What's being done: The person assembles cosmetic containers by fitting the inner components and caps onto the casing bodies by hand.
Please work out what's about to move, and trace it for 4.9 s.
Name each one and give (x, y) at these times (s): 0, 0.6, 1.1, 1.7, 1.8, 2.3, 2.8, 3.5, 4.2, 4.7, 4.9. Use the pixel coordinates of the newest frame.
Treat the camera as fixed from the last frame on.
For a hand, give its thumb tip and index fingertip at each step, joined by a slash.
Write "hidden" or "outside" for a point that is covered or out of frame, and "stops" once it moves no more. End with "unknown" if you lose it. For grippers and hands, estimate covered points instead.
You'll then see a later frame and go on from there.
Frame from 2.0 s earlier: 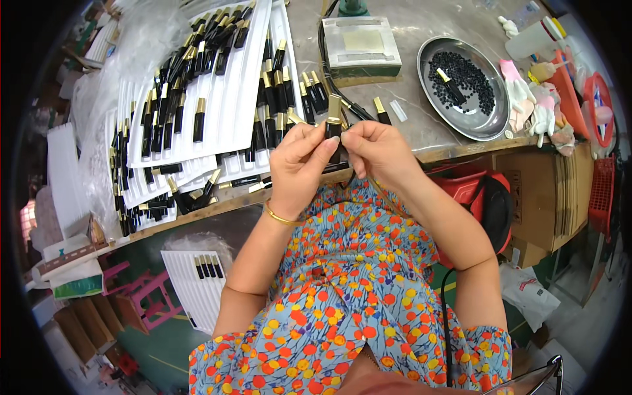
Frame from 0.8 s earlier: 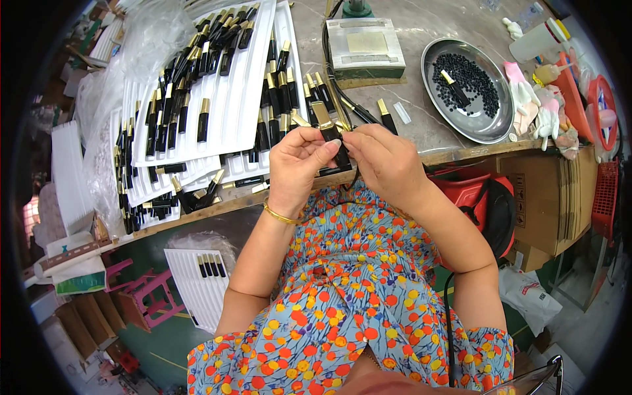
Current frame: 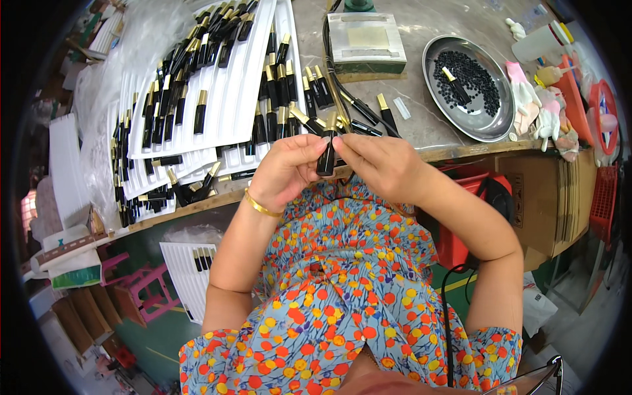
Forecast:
black and gold lipstick tube: (328, 146) (339, 132) (349, 141) (331, 151) (333, 152) (333, 122) (338, 127) (349, 147) (343, 155) (345, 125) (343, 124)
left hand: (318, 141)/(323, 149) (335, 136)/(335, 136) (341, 142)/(339, 130) (323, 144)/(328, 151) (326, 139)/(335, 148) (328, 127)/(334, 119) (334, 135)/(335, 123) (335, 134)/(343, 145) (341, 133)/(344, 148) (317, 113)/(330, 125) (312, 110)/(331, 119)
right hand: (357, 162)/(344, 139) (362, 157)/(351, 134) (363, 160)/(350, 153) (363, 174)/(346, 147) (368, 172)/(349, 145) (361, 120)/(346, 117) (347, 129)/(341, 135) (351, 156)/(348, 143) (346, 141)/(345, 161) (362, 108)/(346, 119) (357, 125)/(350, 116)

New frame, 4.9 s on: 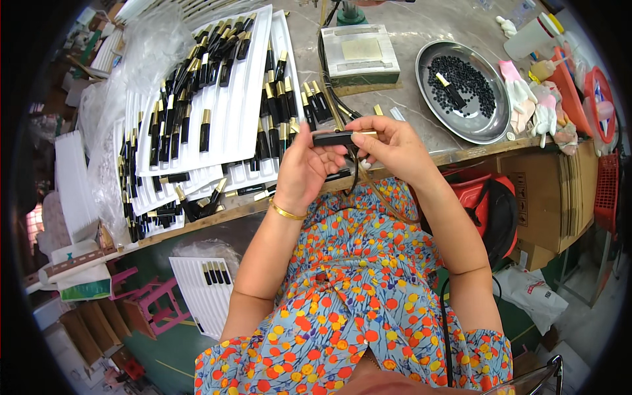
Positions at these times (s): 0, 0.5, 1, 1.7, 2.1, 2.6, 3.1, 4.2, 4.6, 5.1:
black and gold lipstick tube: (343, 137) (333, 130) (329, 135) (327, 138) stops
left hand: (312, 126)/(331, 133) (321, 134)/(343, 131) (317, 137)/(336, 134) stops
right hand: (356, 138)/(349, 129) (561, 308)/(493, 295) (556, 355)/(477, 367) (580, 282)/(498, 324) (572, 303)/(495, 334) (578, 293)/(501, 348) (583, 309)/(510, 339) (562, 358)/(508, 367) (530, 391)/(486, 383) (531, 391)/(486, 387)

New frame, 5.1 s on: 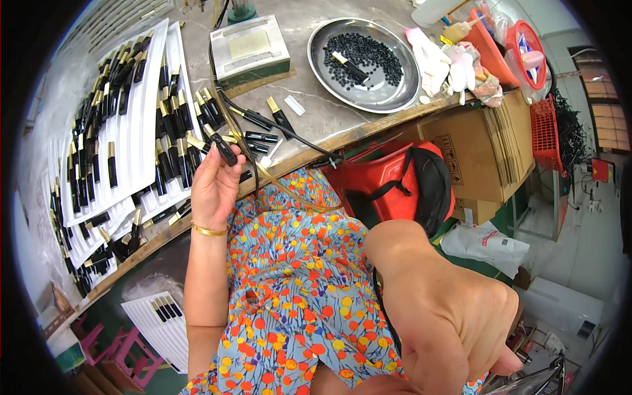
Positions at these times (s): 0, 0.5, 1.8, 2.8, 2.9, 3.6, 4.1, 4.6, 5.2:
black and gold lipstick tube: (221, 145) (222, 145) (195, 117) stops
black and gold lipstick tube: (350, 66) (347, 64) (224, 145) (228, 144) (229, 143) (230, 142) (234, 143) (235, 144) (238, 146)
left hand: (211, 150)/(226, 142) (211, 151)/(223, 142) (213, 148)/(227, 146) (219, 152)/(231, 143) (221, 150)/(231, 139) (218, 150)/(236, 135) (224, 152)/(234, 140) (227, 152)/(236, 145) (231, 152)/(235, 153)
right hand: (513, 367)/(452, 373) (355, 73)/(361, 63) (232, 138)/(228, 132) (242, 145)/(238, 138) (243, 146)/(239, 139) (244, 149)/(241, 143) (248, 147)/(244, 140) (258, 153)/(243, 140) (253, 152)/(248, 144)

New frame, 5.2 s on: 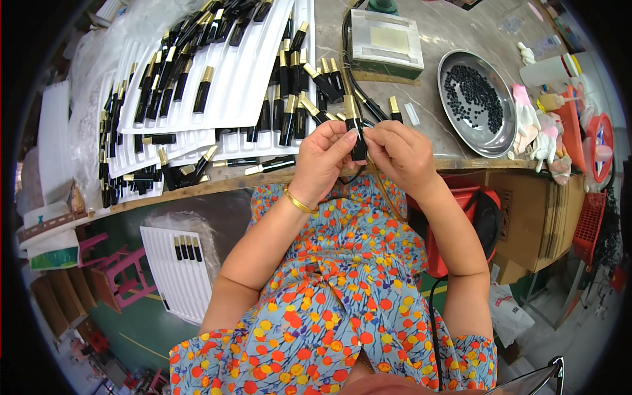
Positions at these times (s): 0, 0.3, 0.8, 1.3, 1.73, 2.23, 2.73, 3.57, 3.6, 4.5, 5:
black and gold lipstick tube: (354, 128) (355, 132) (354, 133) (350, 124) (348, 124) (367, 135) (366, 124) (351, 115) (351, 115) (354, 119) (349, 114)
left hand: (350, 132)/(351, 134) (350, 134)/(352, 134) (354, 137)/(350, 136) (350, 129)/(348, 126) (344, 132)/(346, 118) (362, 154)/(364, 127) (358, 138)/(361, 115) (349, 117)/(358, 115) (350, 119)/(358, 115) (352, 126)/(356, 109) (340, 114)/(356, 104)
right hand: (372, 141)/(373, 132) (372, 144)/(372, 135) (374, 153)/(369, 138) (370, 155)/(366, 139) (370, 128)/(356, 135) (373, 146)/(370, 161) (374, 126)/(364, 135) (369, 105)/(358, 127) (369, 107)/(358, 128) (368, 113)/(358, 129) (368, 111)/(355, 120)

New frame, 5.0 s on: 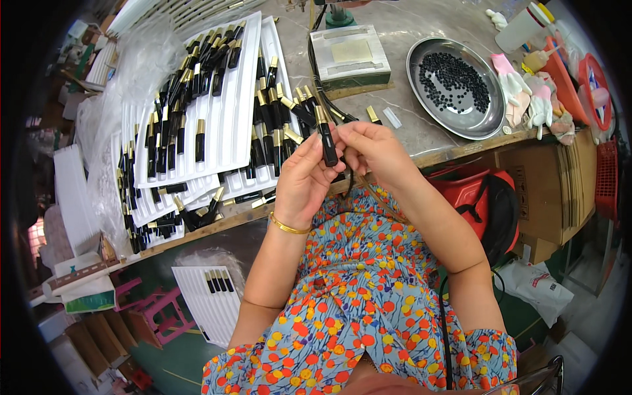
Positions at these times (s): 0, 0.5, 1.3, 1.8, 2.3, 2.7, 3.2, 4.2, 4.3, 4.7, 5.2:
black and gold lipstick tube: (326, 136) (327, 135) (334, 149) (344, 166) (349, 170) (343, 152) (340, 148) (328, 123) (331, 117) (341, 97) (328, 123)
left hand: (317, 139)/(331, 125) (317, 141)/(330, 120) (324, 154)/(332, 131) (330, 171)/(342, 148) (341, 181)/(346, 155) (341, 159)/(347, 141) (334, 155)/(346, 137) (320, 121)/(336, 117) (322, 117)/(337, 113) (333, 92)/(349, 95) (313, 119)/(344, 114)
right hand: (342, 129)/(334, 140) (351, 149)/(347, 137) (340, 153)/(333, 153) (344, 175)/(344, 163) (348, 173)/(351, 167) (349, 143)/(341, 158) (362, 134)/(339, 141) (345, 141)/(340, 130) (340, 130)/(339, 123) (352, 109)/(351, 107) (382, 119)/(380, 110)

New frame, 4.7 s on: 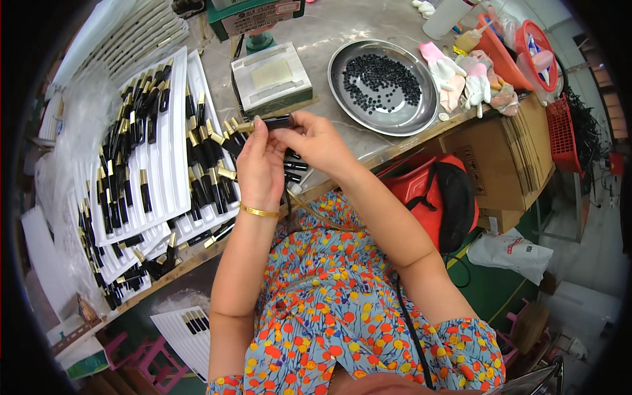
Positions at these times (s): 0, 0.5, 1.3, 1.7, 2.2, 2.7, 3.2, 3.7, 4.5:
black and gold lipstick tube: (267, 123) (258, 153) (264, 165) (268, 169) (271, 169) (277, 170) (278, 170) (271, 175) (262, 161)
left hand: (258, 121)/(275, 120) (242, 152)/(272, 141) (248, 162)/(275, 152) (255, 167)/(283, 158) (260, 168)/(283, 163) (266, 170)/(286, 158) (274, 173)/(278, 158) (272, 180)/(264, 158) (249, 160)/(269, 150)
right hand: (279, 134)/(279, 131) (309, 138)/(306, 129) (289, 174)/(284, 167) (284, 176)/(280, 170) (286, 173)/(282, 165) (287, 174)/(286, 166) (287, 171)/(289, 167) (282, 177)/(284, 174) (278, 144)/(268, 156)

